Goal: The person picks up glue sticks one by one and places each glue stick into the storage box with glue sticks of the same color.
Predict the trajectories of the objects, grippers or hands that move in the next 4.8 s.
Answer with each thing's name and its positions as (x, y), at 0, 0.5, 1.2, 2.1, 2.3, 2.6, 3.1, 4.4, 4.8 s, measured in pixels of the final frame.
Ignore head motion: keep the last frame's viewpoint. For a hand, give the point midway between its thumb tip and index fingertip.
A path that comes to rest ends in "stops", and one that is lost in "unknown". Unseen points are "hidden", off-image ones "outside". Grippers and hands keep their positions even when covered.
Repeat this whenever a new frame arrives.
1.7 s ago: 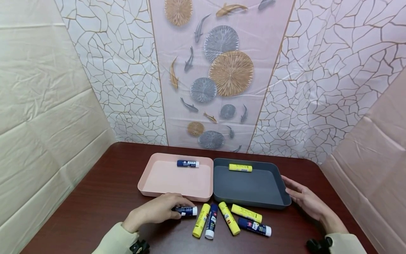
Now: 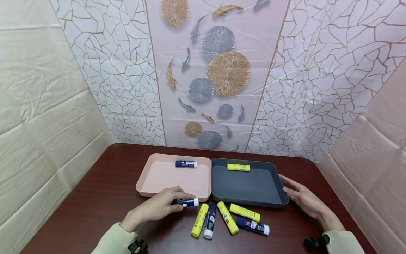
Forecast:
blue glue stick with white end: (186, 202) (184, 193) (186, 180) (188, 165) (187, 164) (187, 163) (188, 164) (190, 166) (190, 167)
left hand: (193, 201) (193, 192) (193, 179) (195, 164) (194, 163) (195, 161) (195, 162) (195, 166) (195, 168)

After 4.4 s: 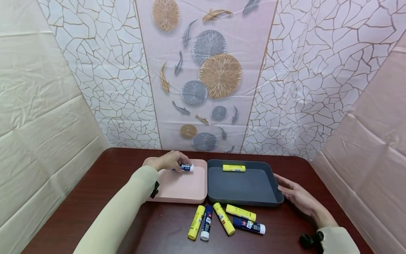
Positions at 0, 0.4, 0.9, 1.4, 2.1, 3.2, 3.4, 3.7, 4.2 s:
left hand: (191, 168) (190, 170) (189, 170) (189, 169) (189, 169) (189, 172) (191, 178) (194, 187) (196, 200)

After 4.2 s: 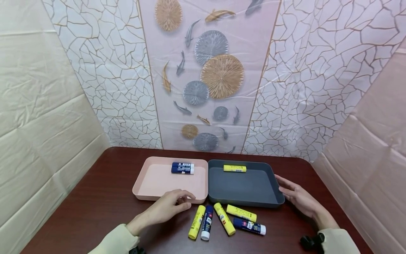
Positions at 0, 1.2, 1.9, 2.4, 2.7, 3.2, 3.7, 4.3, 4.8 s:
yellow glue stick: (197, 222) (197, 222) (192, 218) (190, 215) (189, 216) (190, 217) (192, 211) (197, 204) (205, 198)
left hand: (197, 200) (203, 214) (198, 215) (193, 214) (193, 216) (195, 216) (198, 210) (203, 202) (211, 197)

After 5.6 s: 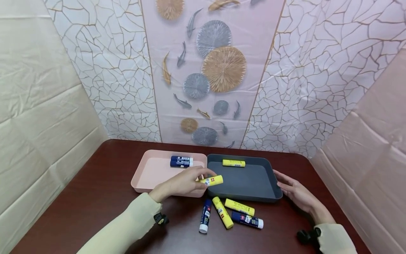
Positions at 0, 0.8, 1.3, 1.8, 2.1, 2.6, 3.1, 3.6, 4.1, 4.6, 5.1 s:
yellow glue stick: (211, 181) (224, 172) (229, 169) (230, 165) (233, 166) (235, 163) (236, 164) (237, 167) (237, 169) (234, 168) (233, 168)
left hand: (216, 181) (228, 171) (233, 167) (236, 164) (239, 164) (241, 162) (243, 162) (241, 165) (242, 167) (240, 164) (244, 161)

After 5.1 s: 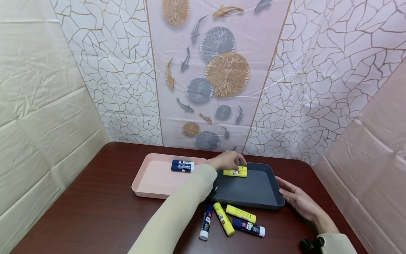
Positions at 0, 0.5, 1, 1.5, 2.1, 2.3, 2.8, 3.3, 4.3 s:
left hand: (246, 166) (241, 163) (228, 171) (218, 187) (215, 199) (215, 204) (216, 217) (211, 224) (206, 219)

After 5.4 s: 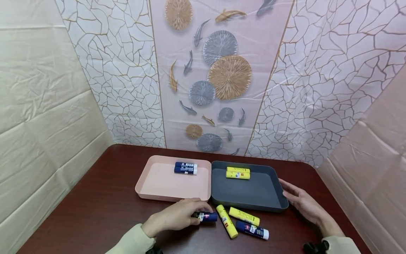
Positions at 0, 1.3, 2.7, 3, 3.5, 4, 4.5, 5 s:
blue glue stick with white end: (203, 217) (191, 184) (188, 172) (189, 174) (187, 175) stops
left hand: (211, 216) (198, 184) (193, 171) (194, 172) (193, 174) (192, 174) (192, 174) (200, 169)

